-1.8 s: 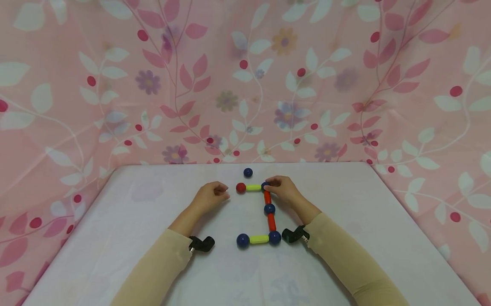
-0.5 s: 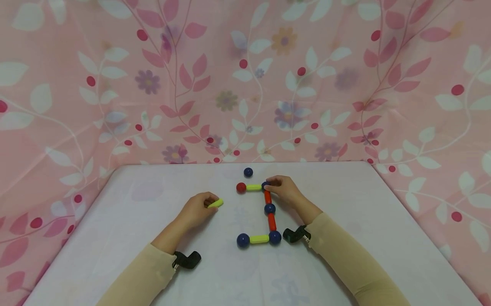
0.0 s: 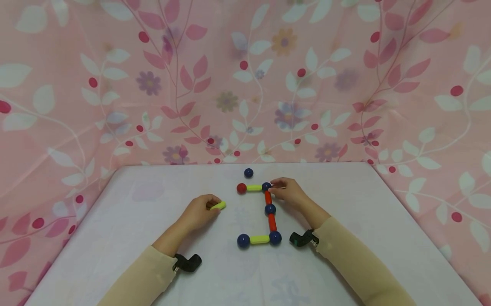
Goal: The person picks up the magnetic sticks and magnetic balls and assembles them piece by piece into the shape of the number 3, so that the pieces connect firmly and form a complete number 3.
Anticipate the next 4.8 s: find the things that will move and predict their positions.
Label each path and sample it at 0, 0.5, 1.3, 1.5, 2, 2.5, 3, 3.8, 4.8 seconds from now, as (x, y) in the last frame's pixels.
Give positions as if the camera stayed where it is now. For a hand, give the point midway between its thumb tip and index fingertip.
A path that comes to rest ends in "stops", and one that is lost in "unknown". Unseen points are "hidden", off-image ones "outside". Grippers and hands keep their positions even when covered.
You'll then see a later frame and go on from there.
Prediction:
yellow-green magnetic stick: (218, 207) (225, 210) (236, 213) (240, 213) (249, 211) (255, 210) stops
left hand: (218, 207) (224, 211) (237, 215) (240, 214) (249, 212) (254, 211) (256, 210) (256, 209) (254, 206)
right hand: (268, 187) (270, 196) (270, 208) stops

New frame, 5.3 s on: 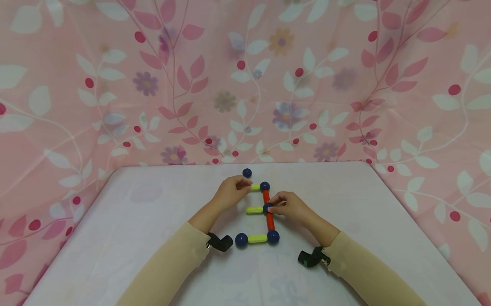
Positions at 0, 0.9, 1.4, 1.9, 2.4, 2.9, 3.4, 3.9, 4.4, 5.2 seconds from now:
dark blue magnetic ball: (247, 173) (247, 173) (247, 174) (245, 172) (242, 175) (240, 182) (239, 193) (236, 204) (238, 208) (239, 210)
left hand: (250, 187) (247, 169) (247, 172) (245, 171) (242, 173) (240, 181) (241, 193) (239, 204) (240, 209) (241, 210)

